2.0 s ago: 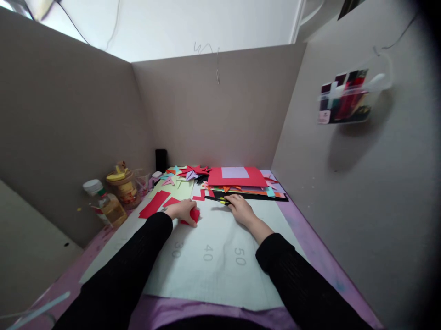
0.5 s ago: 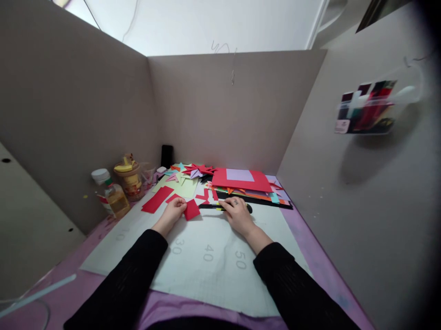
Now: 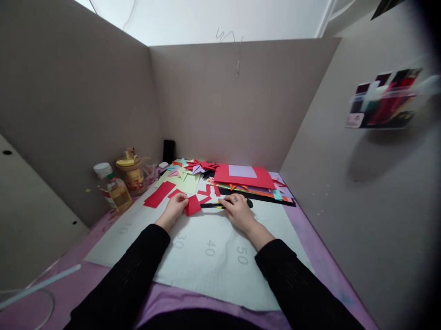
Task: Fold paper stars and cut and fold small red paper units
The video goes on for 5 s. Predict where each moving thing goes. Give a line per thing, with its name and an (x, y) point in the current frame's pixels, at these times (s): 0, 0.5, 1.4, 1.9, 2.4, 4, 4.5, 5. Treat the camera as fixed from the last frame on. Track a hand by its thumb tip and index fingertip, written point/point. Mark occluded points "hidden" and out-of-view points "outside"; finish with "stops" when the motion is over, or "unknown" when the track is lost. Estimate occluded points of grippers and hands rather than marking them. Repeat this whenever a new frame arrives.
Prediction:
black and yellow utility knife: (222, 205) (217, 213) (214, 218) (211, 221) (208, 223) (249, 207) stops
small red paper square: (193, 205) (194, 213) (194, 214) (194, 214) hidden (191, 207) (182, 198) (182, 195)
left hand: (189, 200)/(187, 200) (191, 208)/(194, 208) (196, 211)/(197, 211) (195, 209)/(198, 210) unknown
right hand: (226, 208)/(218, 201) (221, 214)/(212, 209) (217, 221)/(211, 215) (213, 223)/(208, 217) (211, 226)/(205, 220) unknown

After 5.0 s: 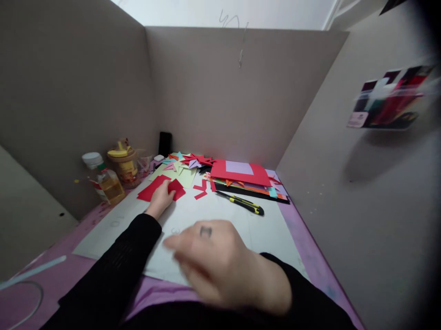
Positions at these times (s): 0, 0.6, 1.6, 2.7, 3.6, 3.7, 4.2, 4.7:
small red paper square: (176, 190) (198, 203) (197, 203) (197, 203) (180, 184) stops
small red paper square: hidden (198, 201) (198, 203) (197, 203) (180, 184) (181, 184) (181, 184) hidden
red paper strip with lilac back: (152, 188) (152, 188) (152, 188) (152, 188) (152, 188) (152, 188) (155, 187) (193, 192)
left hand: (175, 190)/(173, 183) (192, 202)/(195, 202) (193, 204)/(189, 211) (192, 204)/(190, 209) (177, 186)/(175, 180) (176, 185)/(172, 176) (155, 192)/(148, 185) (193, 196)/(191, 195)
right hand: (193, 325)/(181, 311) (204, 203)/(201, 197) (203, 203)/(200, 203) (204, 203)/(199, 203) (203, 207)/(199, 205) (202, 208)/(197, 207) (200, 210)/(196, 212) (203, 202)/(201, 199)

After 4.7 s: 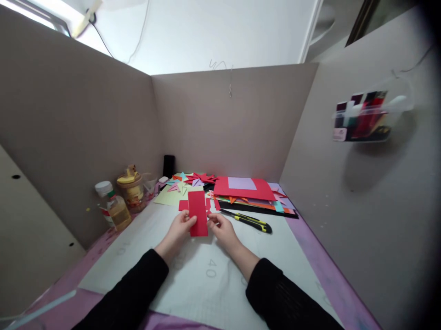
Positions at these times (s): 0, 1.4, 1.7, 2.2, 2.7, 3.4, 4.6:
red paper strip with lilac back: (198, 214) (202, 222) (203, 221) (203, 222) (201, 222) (190, 225) (154, 213)
left hand: (199, 217)/(196, 216) (197, 222)/(200, 227) (199, 223)/(200, 230) (199, 223)/(203, 226) (198, 221)/(204, 220) (188, 219)/(191, 205) (159, 208)/(160, 210)
right hand: (208, 222)/(207, 220) (211, 219)/(207, 223) (209, 221)/(205, 222) (210, 223)/(205, 225) (205, 226)/(209, 232) (200, 230)/(206, 238) (188, 207)/(187, 200)

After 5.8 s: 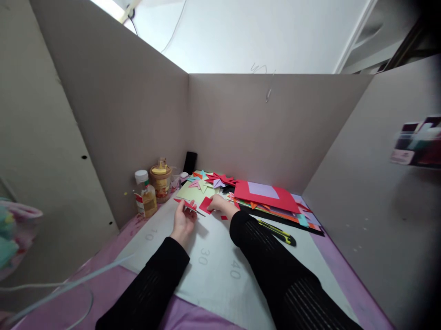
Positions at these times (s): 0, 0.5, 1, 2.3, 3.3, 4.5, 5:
small red paper square: (206, 205) (216, 224) (218, 224) stops
red paper strip with lilac back: (190, 207) (209, 216) (213, 212) (220, 213) stops
left hand: (185, 201)/(187, 204) (208, 207)/(218, 210) (220, 216)/(216, 205) (215, 226)/(214, 228) (215, 224)/(214, 228) (214, 220)/(215, 222) (217, 218)/(218, 220)
right hand: (209, 208)/(210, 205) (220, 223)/(219, 220) (220, 223)/(217, 221) (224, 222)/(219, 219) (224, 220)/(222, 221) (225, 221)/(220, 216) (225, 219)/(227, 221)

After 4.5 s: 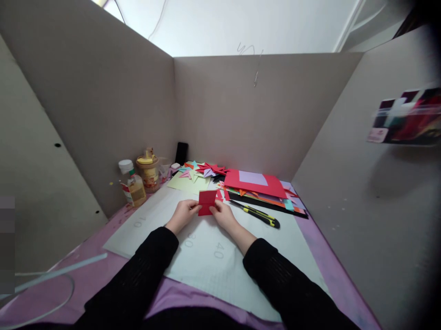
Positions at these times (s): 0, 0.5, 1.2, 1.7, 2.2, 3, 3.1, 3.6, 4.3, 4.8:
small red paper square: (206, 209) (206, 210) (202, 209) (206, 203) (210, 206) (210, 206) (209, 207) (215, 200) (209, 206) (209, 207)
red paper strip with lilac back: (207, 202) (208, 200) (201, 199) (199, 194) (204, 206) (208, 206) (207, 207) (208, 193) stops
left hand: (201, 206)/(202, 209) (202, 205)/(204, 207) (198, 202)/(193, 207) (202, 203)/(199, 204) (198, 203)/(201, 192) (206, 202)/(208, 204) (206, 202)/(208, 203) (207, 201)/(196, 183) (203, 207)/(204, 211) (207, 206)/(205, 206)
right hand: (212, 207)/(207, 203) (210, 205)/(212, 207) (211, 207)/(211, 197) (210, 206)/(210, 203) (217, 206)/(209, 200) (217, 207)/(213, 192) (216, 209)/(210, 195) (220, 198)/(218, 199) (215, 204)/(214, 208) (214, 203)/(215, 209)

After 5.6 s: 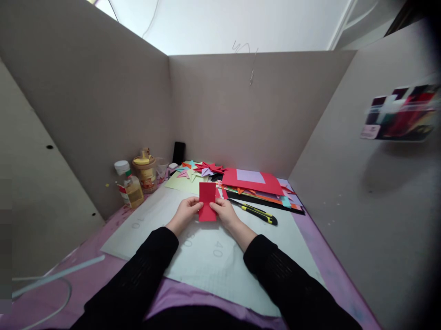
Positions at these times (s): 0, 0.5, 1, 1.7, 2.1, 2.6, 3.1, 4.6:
red paper strip with lilac back: (207, 202) (208, 201) (211, 208) (205, 216) (203, 220) (201, 220) (207, 199) (209, 200)
left hand: (206, 203)/(205, 203) (205, 203)/(206, 202) (202, 204)/(203, 201) (206, 205)/(201, 203) (204, 207)/(203, 205) (202, 203)/(202, 209) (201, 198)/(202, 206) (206, 207)/(202, 215)
right hand: (209, 204)/(209, 206) (210, 205)/(208, 204) (212, 202)/(210, 199) (210, 206)/(211, 202) (208, 208)/(210, 213) (207, 206)/(216, 213) (212, 204)/(211, 207) (210, 206)/(212, 208)

